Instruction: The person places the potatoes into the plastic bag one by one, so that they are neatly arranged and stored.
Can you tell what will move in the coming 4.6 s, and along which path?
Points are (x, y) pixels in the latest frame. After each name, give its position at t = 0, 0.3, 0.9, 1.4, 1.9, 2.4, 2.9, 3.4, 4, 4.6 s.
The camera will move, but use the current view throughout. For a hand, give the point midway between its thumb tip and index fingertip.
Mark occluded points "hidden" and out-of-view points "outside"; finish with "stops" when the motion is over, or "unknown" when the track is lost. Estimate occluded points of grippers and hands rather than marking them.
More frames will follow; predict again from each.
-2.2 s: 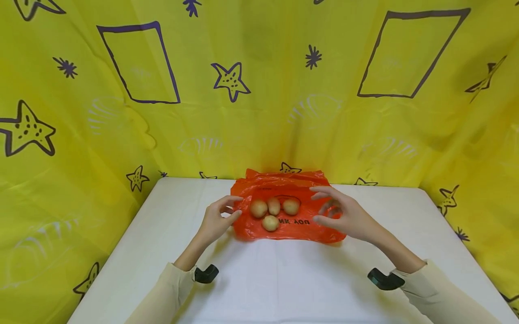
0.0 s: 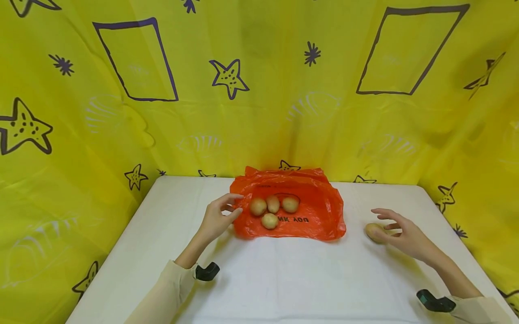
right hand: (378, 223) (377, 229) (375, 233) (376, 233) (378, 234) (376, 234) (377, 234) (378, 231) stops

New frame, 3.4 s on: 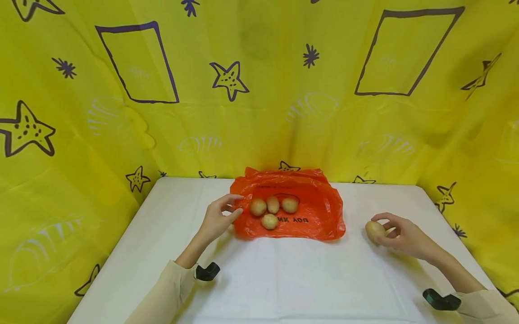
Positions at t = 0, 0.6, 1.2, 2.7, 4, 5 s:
light brown potato: (375, 232) (377, 228) (376, 227) (326, 220) (298, 218) (290, 220)
right hand: (377, 231) (381, 228) (379, 228) (330, 222) (300, 219) (291, 220)

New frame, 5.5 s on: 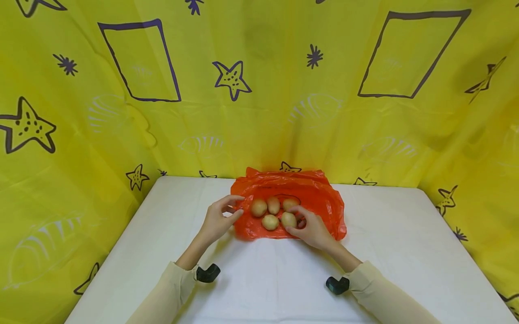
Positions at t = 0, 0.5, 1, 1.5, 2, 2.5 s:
right hand: (289, 221) (289, 220) (289, 220) (289, 220) (290, 218) (299, 211)

